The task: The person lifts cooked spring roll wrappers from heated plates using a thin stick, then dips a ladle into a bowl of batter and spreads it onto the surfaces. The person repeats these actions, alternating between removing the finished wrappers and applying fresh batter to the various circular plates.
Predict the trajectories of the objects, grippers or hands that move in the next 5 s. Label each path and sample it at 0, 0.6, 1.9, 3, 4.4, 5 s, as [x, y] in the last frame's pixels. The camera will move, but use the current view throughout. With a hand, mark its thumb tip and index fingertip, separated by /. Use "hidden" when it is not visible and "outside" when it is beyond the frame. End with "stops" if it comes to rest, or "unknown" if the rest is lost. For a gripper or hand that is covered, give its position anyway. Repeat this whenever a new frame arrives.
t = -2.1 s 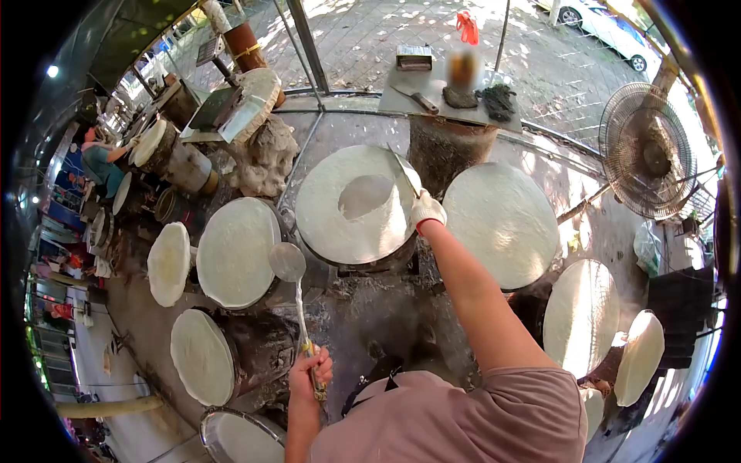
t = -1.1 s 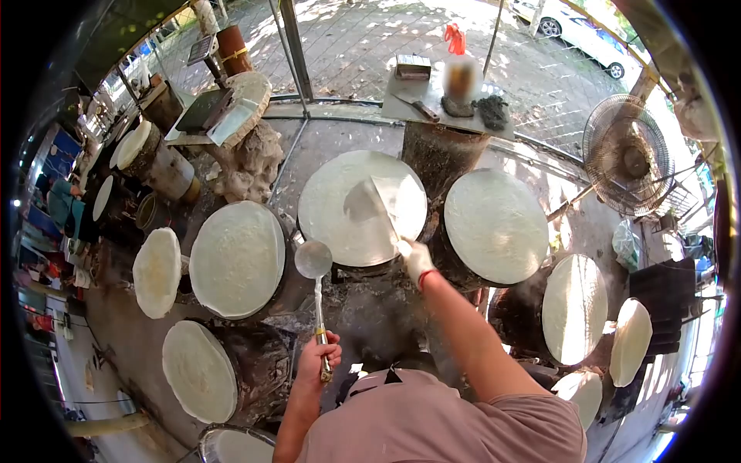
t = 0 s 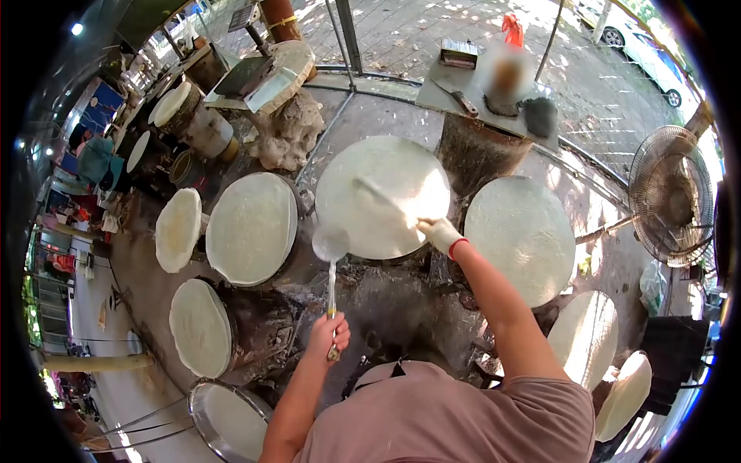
long-handled metal ladle: [332, 287] [322, 268] [180, 417] [167, 362] [175, 395] outside
long flat wooden spreading stick: [403, 213] [429, 245] [185, 294] [200, 205] [163, 269] outside
round cooked spring roll wrapper: [199, 329] [199, 329] [181, 332] [213, 243] [178, 232] [178, 232]
left hand: [341, 314]/[337, 320] [337, 309]/[333, 313] [189, 424]/[191, 428] [177, 374]/[178, 377] [185, 400]/[186, 402] outside
right hand: [421, 226]/[418, 221] [433, 260]/[430, 251] [189, 310]/[190, 307] [204, 223]/[215, 219] [171, 265]/[168, 254] outside

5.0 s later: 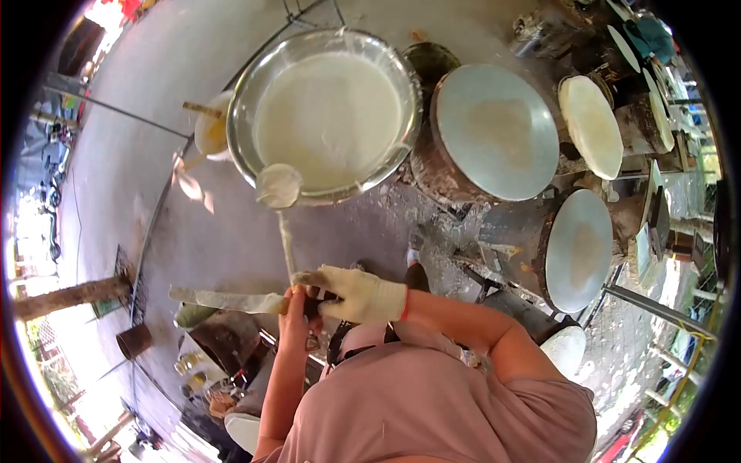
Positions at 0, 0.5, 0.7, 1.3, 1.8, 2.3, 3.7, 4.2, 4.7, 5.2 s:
long-handled metal ladle: [286, 237] [272, 284] [286, 285] [288, 277] [290, 277] [304, 183] [361, 28] [603, 251] [606, 285] [611, 243]
long flat wooden spreading stick: [278, 304] [307, 325] [318, 324] [320, 315] [320, 319] [335, 206] [461, 76] [547, 315] [568, 323] [573, 298]
left hand: [297, 284]/[308, 290] [276, 315]/[287, 314] [289, 313]/[301, 312] [294, 305]/[305, 305] [301, 306]/[309, 309] [307, 214]/[318, 228] [345, 76]/[334, 82] [585, 267]/[581, 266] [588, 292]/[587, 285] [593, 230]/[594, 226]
right hand: [323, 308]/[300, 277] [441, 205]/[445, 213] [442, 194]/[443, 201] [447, 193]/[448, 198] [410, 219]/[415, 226] [342, 222]/[330, 205] [478, 91]/[459, 85] [542, 340]/[547, 324] [570, 325]/[570, 322] [569, 300]/[566, 300]

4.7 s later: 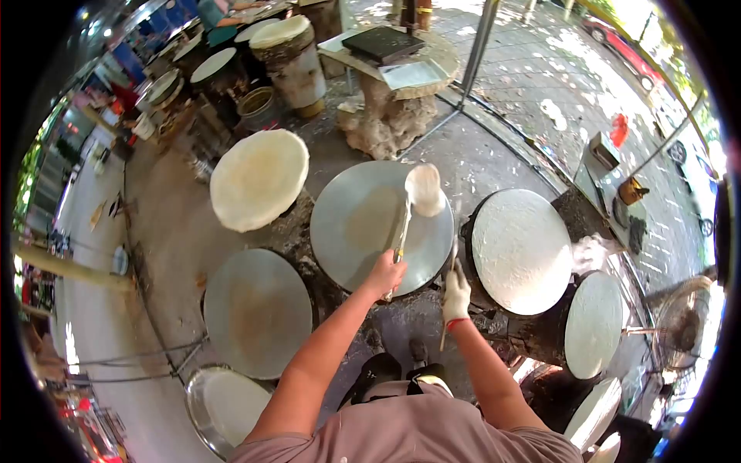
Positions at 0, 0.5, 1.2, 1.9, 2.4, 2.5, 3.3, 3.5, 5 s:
long-handled metal ladle: [405, 226] [364, 195] [329, 210] [296, 241] [280, 266] [281, 269] [361, 312] [365, 316] [232, 394]
long flat wooden spreading stick: [452, 269] [426, 254] [396, 235] [377, 222] [400, 213] [389, 206] [417, 210] [407, 251] [394, 317]
left hand: [406, 263]/[399, 263] [344, 232]/[340, 228] [294, 250]/[300, 228] [291, 297]/[283, 285] [306, 308]/[306, 317] [309, 311]/[310, 321] [376, 369]/[369, 371] [377, 367]/[369, 369] [255, 434]/[255, 427]
right hand: [452, 271]/[454, 261] [423, 267]/[428, 261] [397, 237]/[395, 232] [389, 232]/[387, 232] [409, 217]/[405, 218] [401, 207]/[399, 214] [422, 224]/[425, 229] [430, 248]/[429, 252] [389, 326]/[388, 324]

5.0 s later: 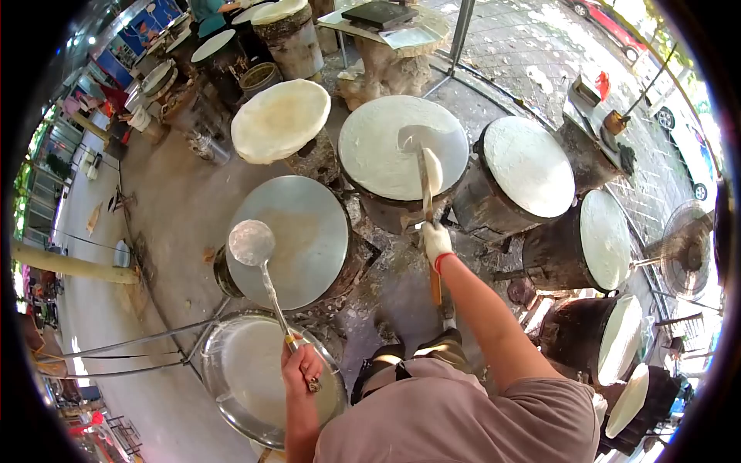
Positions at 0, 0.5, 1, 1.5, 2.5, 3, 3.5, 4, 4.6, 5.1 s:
long-handled metal ladle: [272, 295] [373, 256] [422, 227] [395, 230] [422, 215] [421, 175] [405, 198] [294, 219] [245, 233] [230, 257]
long flat wooden spreading stick: [428, 218] [455, 204] [479, 206] [482, 179] [450, 142] [447, 190] [453, 187] [353, 221] [297, 232] [302, 223]
left hand: [299, 347]/[299, 337] [402, 308]/[398, 300] [447, 275]/[444, 267] [414, 276]/[413, 267] [434, 241]/[436, 252] [439, 196]/[437, 201] [425, 229]/[425, 239] [309, 247]/[302, 247] [254, 271]/[245, 262] [233, 303]/[223, 282]
right hand: [425, 225]/[422, 228] [466, 220]/[464, 220] [492, 219]/[491, 219] [480, 182]/[476, 177] [457, 148]/[450, 150] [462, 203]/[454, 198] [462, 195]/[453, 188] [362, 231]/[360, 220] [303, 239]/[304, 236] [306, 233]/[307, 231]

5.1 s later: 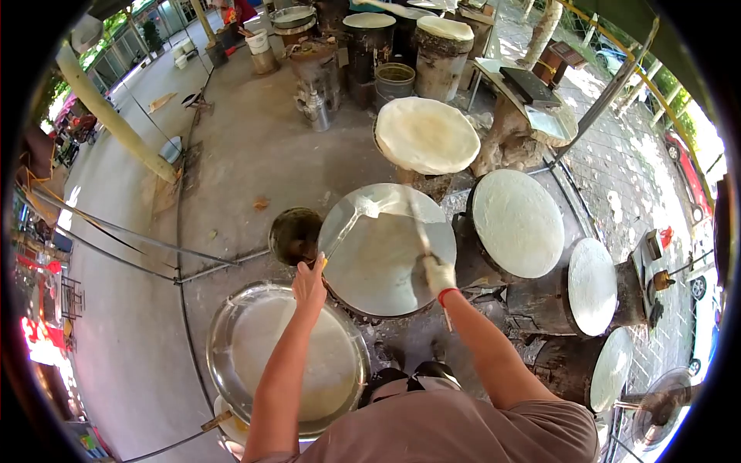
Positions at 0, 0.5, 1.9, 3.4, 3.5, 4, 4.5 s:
long-handled metal ladle: [342, 236] [318, 272] [321, 384] [287, 433] [285, 434] [298, 441] [368, 422]
long flat wooden spreading stick: [426, 245] [393, 250] [397, 254] [363, 352] [385, 347] [410, 348] [451, 321]
left hand: [316, 280]/[321, 255] [297, 317]/[300, 293] [362, 397]/[351, 392] [304, 456]/[305, 451] [304, 459]/[306, 453] outside/[319, 459] [391, 444]/[392, 437]
right hand: [427, 256]/[423, 253] [407, 259]/[404, 257] [415, 242]/[420, 245] [362, 360]/[364, 356] [382, 350]/[380, 349] [406, 349]/[401, 351] [457, 331]/[455, 330]

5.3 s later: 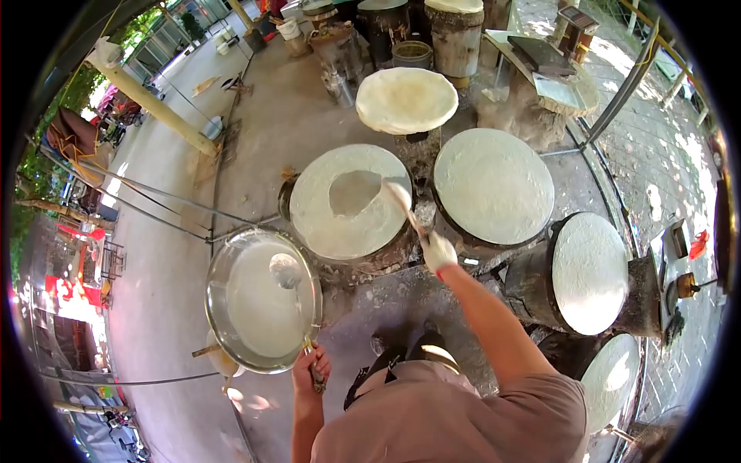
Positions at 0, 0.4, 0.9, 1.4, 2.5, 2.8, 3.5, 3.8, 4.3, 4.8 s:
long-handled metal ladle: [301, 315] [285, 313] [275, 302] [273, 293] [312, 304] [321, 265] [289, 294] [363, 348] outside outside
long flat wooden spreading stick: [419, 229] [409, 234] [380, 267] [369, 215] [408, 218] [416, 244] [371, 291] [489, 394] outside outside
left hand: [312, 352]/[313, 345] [295, 348]/[297, 339] [281, 335]/[282, 328] [282, 328]/[282, 322] [328, 332]/[328, 330] [341, 289]/[339, 295] [296, 323]/[296, 324] [353, 373]/[349, 373] outside outside
right hand: [423, 239]/[428, 239] [404, 238]/[407, 228] [392, 279]/[396, 273] [372, 224]/[374, 221] [417, 221]/[412, 222] [424, 252]/[420, 253] [372, 302]/[374, 293] [471, 402]/[478, 394] outside outside

